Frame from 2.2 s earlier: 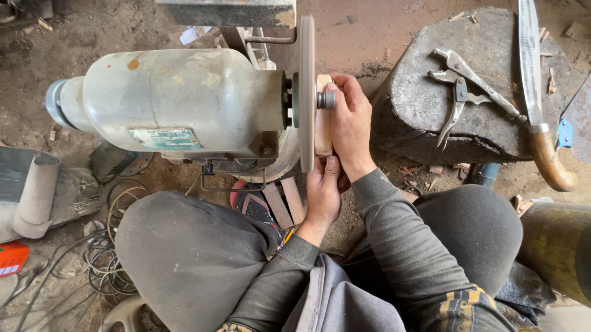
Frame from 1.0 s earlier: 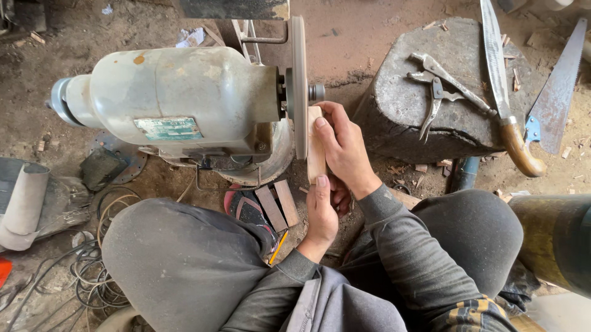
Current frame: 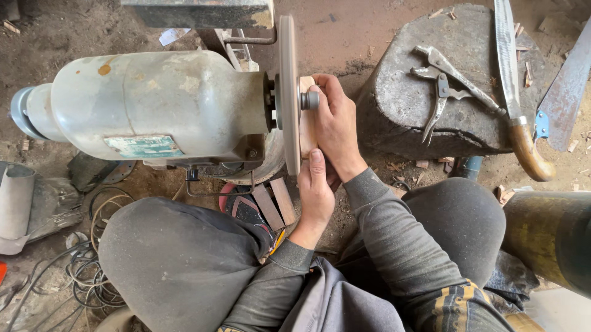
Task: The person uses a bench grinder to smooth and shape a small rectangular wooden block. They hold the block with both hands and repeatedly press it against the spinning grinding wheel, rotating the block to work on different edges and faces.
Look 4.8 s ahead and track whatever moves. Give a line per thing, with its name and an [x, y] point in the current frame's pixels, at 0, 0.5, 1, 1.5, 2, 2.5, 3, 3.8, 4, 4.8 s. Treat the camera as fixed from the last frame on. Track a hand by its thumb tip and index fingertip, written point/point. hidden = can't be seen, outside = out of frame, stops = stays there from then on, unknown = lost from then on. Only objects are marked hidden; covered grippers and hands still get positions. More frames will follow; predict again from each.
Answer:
curved wooden block: [307, 120] [304, 114] [308, 135] [301, 176] [308, 161] [356, 172] [364, 196] [330, 179] [308, 165] [307, 150]
left hand: [312, 152]/[335, 153] [307, 146]/[325, 138] [322, 174]/[340, 173] [322, 195]/[326, 206] [316, 174]/[295, 170] [338, 174]/[332, 163] [347, 216]/[354, 192] [344, 212]/[345, 215] [320, 194]/[325, 198] [312, 179]/[320, 197]
right hand: [316, 88]/[312, 81] [314, 82]/[311, 78] [323, 123]/[316, 113] [362, 185]/[347, 193] [385, 188]/[367, 195] [388, 159]/[398, 144] [402, 176]/[381, 158] [344, 142]/[333, 134] [315, 124]/[313, 124] [315, 112]/[311, 115]

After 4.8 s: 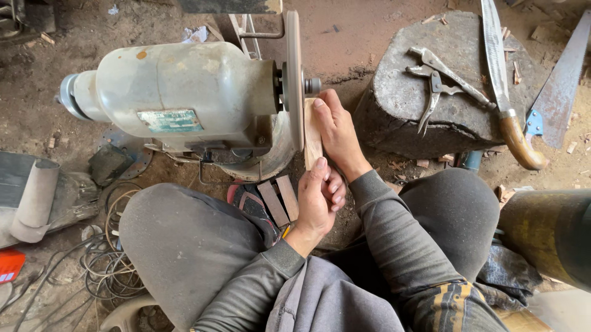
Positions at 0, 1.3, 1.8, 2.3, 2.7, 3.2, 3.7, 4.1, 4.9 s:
curved wooden block: [312, 135] [313, 108] [312, 140] [311, 142] [312, 121] [312, 112] [310, 131] [352, 187] [387, 190]
left hand: [317, 161]/[324, 179] [323, 136]/[328, 146] [316, 169]/[326, 187] [316, 172]/[325, 189] [315, 150]/[325, 164] [315, 137]/[324, 149] [314, 160]/[323, 178] [350, 220]/[342, 213] [387, 231]/[380, 198]
right hand: [319, 102]/[316, 106] [318, 77]/[318, 78] [320, 105]/[316, 108] [320, 108]/[314, 110] [323, 89]/[317, 94] [322, 77]/[319, 87] [319, 97]/[314, 100] [374, 166]/[353, 145] [391, 184]/[396, 156]

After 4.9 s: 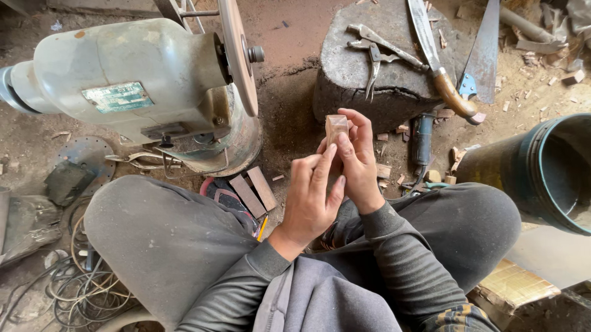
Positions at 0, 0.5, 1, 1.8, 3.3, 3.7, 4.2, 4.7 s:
curved wooden block: [335, 136] [331, 136] [328, 131] [328, 137] [266, 83] [269, 90] [288, 135] [314, 131]
left hand: [344, 180]/[330, 146] [335, 158]/[333, 151] [325, 155]/[330, 150] [295, 146]/[301, 137] [273, 104]/[290, 119] [273, 108]/[289, 125] [302, 162]/[306, 166] [315, 164]/[310, 154]
right hand: [341, 135]/[342, 111] [325, 143]/[335, 114] [326, 134]/[332, 107] [361, 113]/[332, 116] [266, 53]/[261, 45] [266, 58]/[262, 50] [295, 99]/[285, 87] [323, 105]/[314, 85]

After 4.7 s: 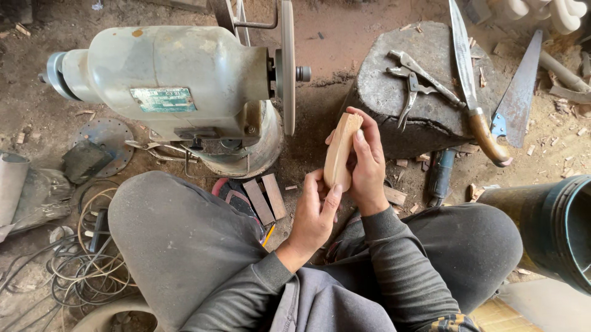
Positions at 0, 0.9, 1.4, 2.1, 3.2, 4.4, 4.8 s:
curved wooden block: [341, 152] [311, 143] [302, 125] [293, 157] [317, 140] [307, 102] [304, 105]
left hand: [339, 187]/[334, 175] [306, 168]/[329, 183] [326, 161]/[331, 171] [297, 169]/[286, 165] [338, 165]/[343, 166] [307, 134]/[318, 143] [330, 170]/[341, 176]
right hand: [357, 131]/[350, 109] [313, 117]/[310, 100] [341, 107]/[338, 98] [373, 115]/[374, 108] [316, 113]/[310, 110] [319, 70]/[320, 77] [317, 71]/[315, 78]

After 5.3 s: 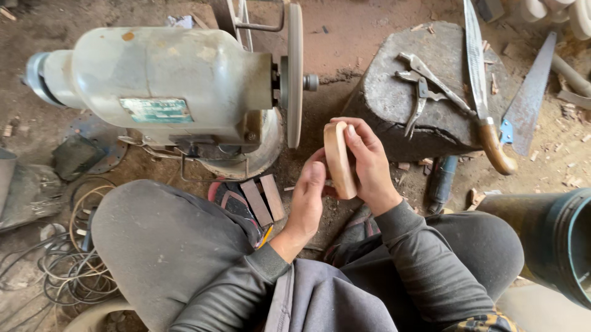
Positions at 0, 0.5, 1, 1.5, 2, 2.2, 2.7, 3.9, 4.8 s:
curved wooden block: [338, 160] [344, 160] [315, 154] [313, 147] [312, 146] [312, 144] [312, 150] [310, 152] [310, 141]
left hand: [318, 165]/[331, 151] [349, 181]/[334, 163] [312, 155]/[301, 141] [306, 146]/[294, 127] [312, 154]/[303, 141] [315, 156]/[307, 142] [323, 170]/[316, 163] [327, 176]/[321, 174] [320, 176]/[323, 182]
right hand: [348, 128]/[335, 122] [352, 163]/[349, 132] [328, 164]/[326, 135] [320, 155]/[320, 128] [315, 152]/[316, 125] [313, 151]/[315, 123] [315, 143]/[315, 119] [315, 118]/[310, 121] [315, 105]/[313, 114]

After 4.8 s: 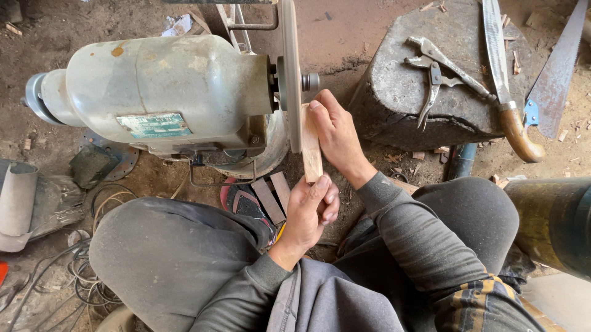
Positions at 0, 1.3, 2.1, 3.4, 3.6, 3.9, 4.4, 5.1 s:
curved wooden block: [311, 143] [312, 129] [313, 123] [389, 195] [383, 188] [379, 168] [378, 176] [338, 170]
left hand: [323, 180]/[327, 185] [317, 164]/[327, 171] [318, 155]/[327, 161] [364, 190]/[362, 171] [347, 184]/[353, 180] [355, 197]/[355, 176] [375, 210]/[359, 178] [348, 204]/[344, 201]
right hand: [316, 104]/[315, 113] [321, 90]/[318, 101] [321, 82]/[320, 94] [377, 160]/[366, 170] [403, 160]/[379, 168] [423, 151]/[402, 129] [407, 161]/[389, 129] [344, 143]/[339, 129]

